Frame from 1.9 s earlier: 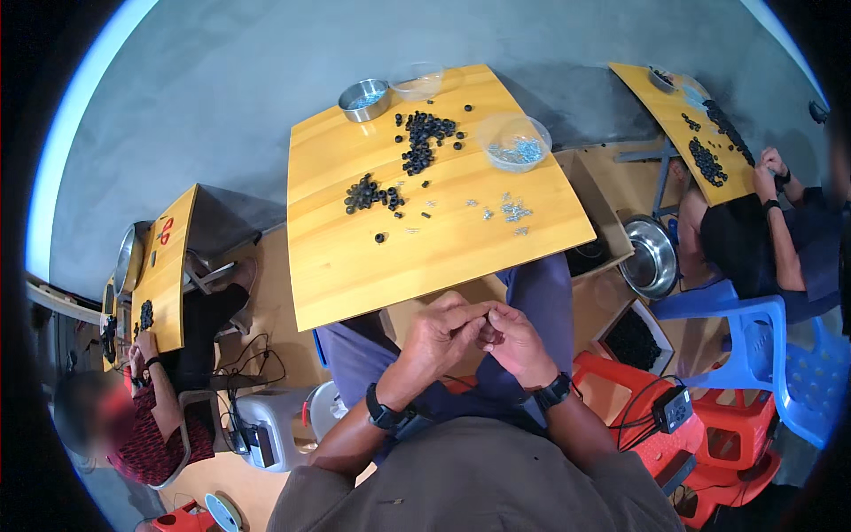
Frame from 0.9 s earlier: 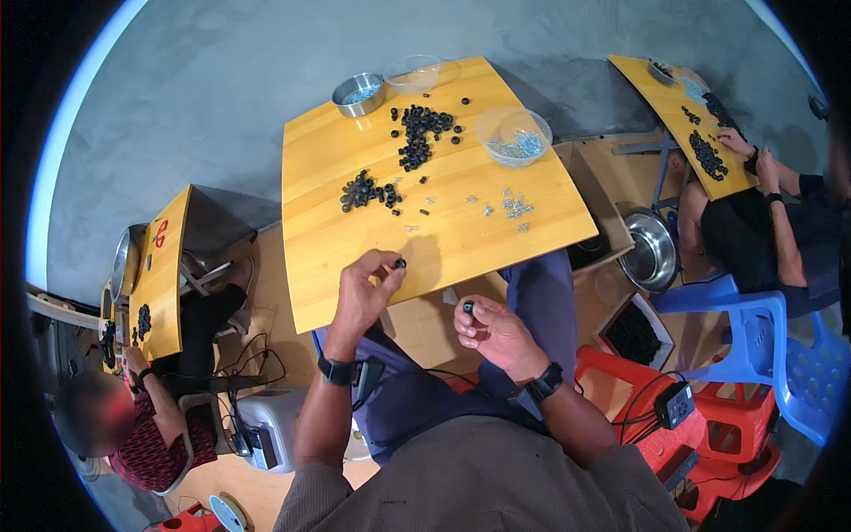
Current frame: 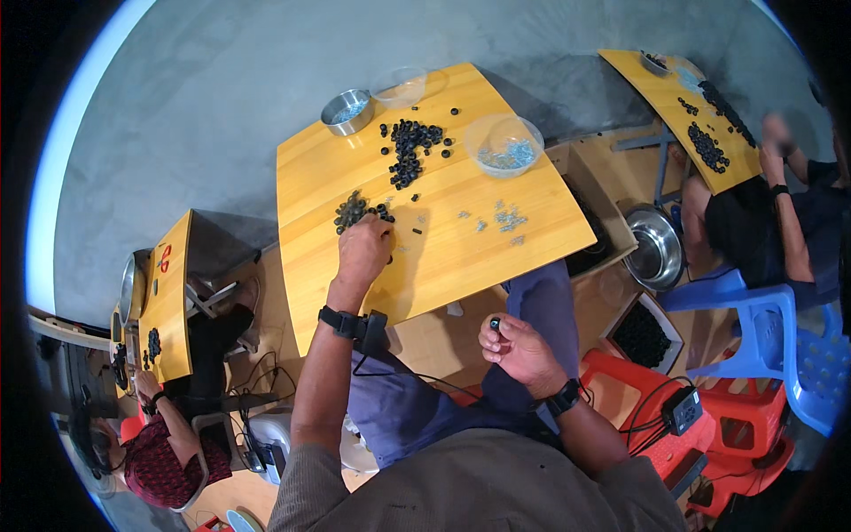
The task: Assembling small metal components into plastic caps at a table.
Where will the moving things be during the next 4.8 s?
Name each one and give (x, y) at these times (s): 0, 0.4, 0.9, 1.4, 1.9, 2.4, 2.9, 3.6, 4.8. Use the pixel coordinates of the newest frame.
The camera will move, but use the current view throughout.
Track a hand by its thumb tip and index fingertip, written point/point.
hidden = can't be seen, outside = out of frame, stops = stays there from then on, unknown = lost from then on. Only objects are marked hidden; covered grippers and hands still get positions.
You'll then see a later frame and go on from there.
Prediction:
black plastic cap: (495, 323) (481, 327) (460, 342) (454, 350) (464, 354) (461, 351) (460, 353) (462, 355) (453, 353)
small black plastic insert: hidden hidden (419, 332) (432, 341) (446, 350) (443, 351) (449, 354) (454, 356) hidden
left hand: (385, 236)/(387, 233) (375, 241)/(378, 235) (418, 339)/(419, 330) (443, 356)/(450, 342) (447, 359)/(446, 347) (439, 364)/(441, 349) (448, 366)/(447, 351) (454, 367)/(452, 353) (469, 352)/(466, 345)
right hand: (506, 323)/(491, 333) (492, 326)/(480, 337) (469, 342)/(453, 345) (465, 354)/(445, 346) (476, 355)/(453, 355) (474, 353)/(455, 349) (473, 353)/(452, 351) (472, 354)/(452, 350) (463, 356)/(452, 361)

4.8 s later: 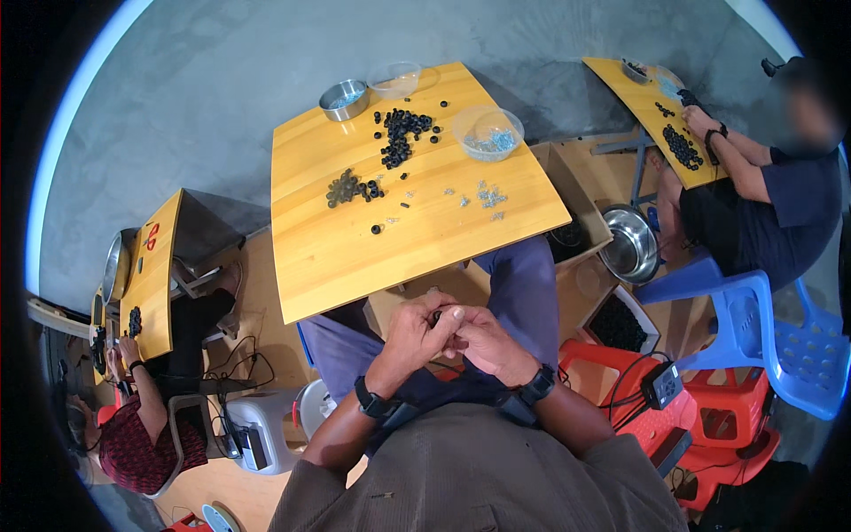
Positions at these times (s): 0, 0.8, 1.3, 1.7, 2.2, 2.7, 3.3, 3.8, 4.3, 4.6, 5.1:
black plastic cap: (436, 315) (448, 313) (455, 311) (465, 314) (507, 268) (582, 202) hidden hidden hidden hidden hidden
black plastic cap: (376, 229) (376, 229) (376, 229) (376, 229) (376, 229) (376, 229) (380, 241) (450, 282) (495, 276) stops
left hand: (452, 311)/(449, 308) (465, 304)/(469, 314) (477, 299)/(476, 309) (478, 306)/(478, 305) (463, 297)/(461, 288) (374, 253)/(365, 240) (381, 252)/(378, 243) (453, 298)/(453, 279) (447, 234)/(446, 228) (469, 192)/(464, 188) (457, 191)/(455, 188)
right hand: (446, 319)/(435, 325) (453, 324)/(449, 331) (462, 317)/(457, 325) (469, 314)/(461, 323) (514, 269)/(498, 271) (584, 200)/(575, 202) (589, 204)/(585, 207) (459, 283)/(449, 296) (498, 280)/(488, 281) stops

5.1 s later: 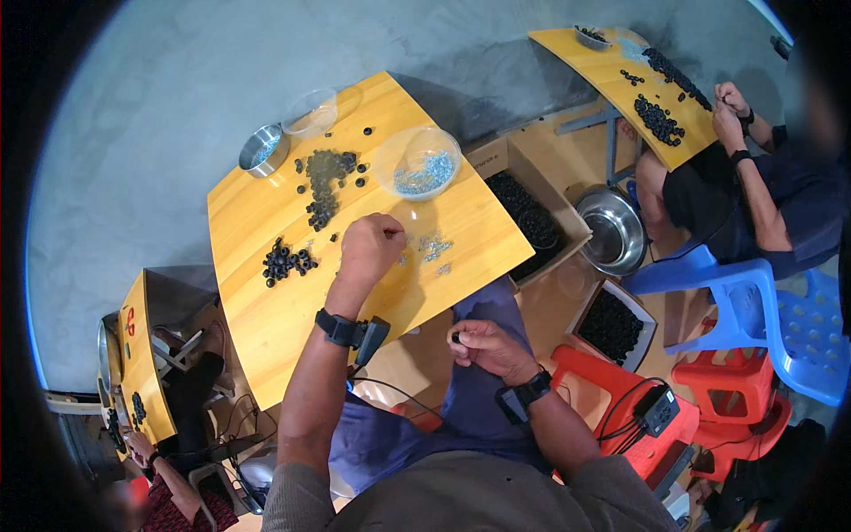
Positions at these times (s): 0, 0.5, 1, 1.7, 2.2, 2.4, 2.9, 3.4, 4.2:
small metal spring: hidden hidden hidden hidden hidden (386, 210) (383, 259) (390, 256) hidden
left hand: (396, 238)/(394, 234) (398, 245)/(397, 235) (370, 225)/(364, 227) (388, 236)/(387, 230) (385, 229)/(381, 225) (380, 213)/(379, 213) (377, 265)/(372, 255) (387, 267)/(386, 261) (367, 283)/(365, 280)

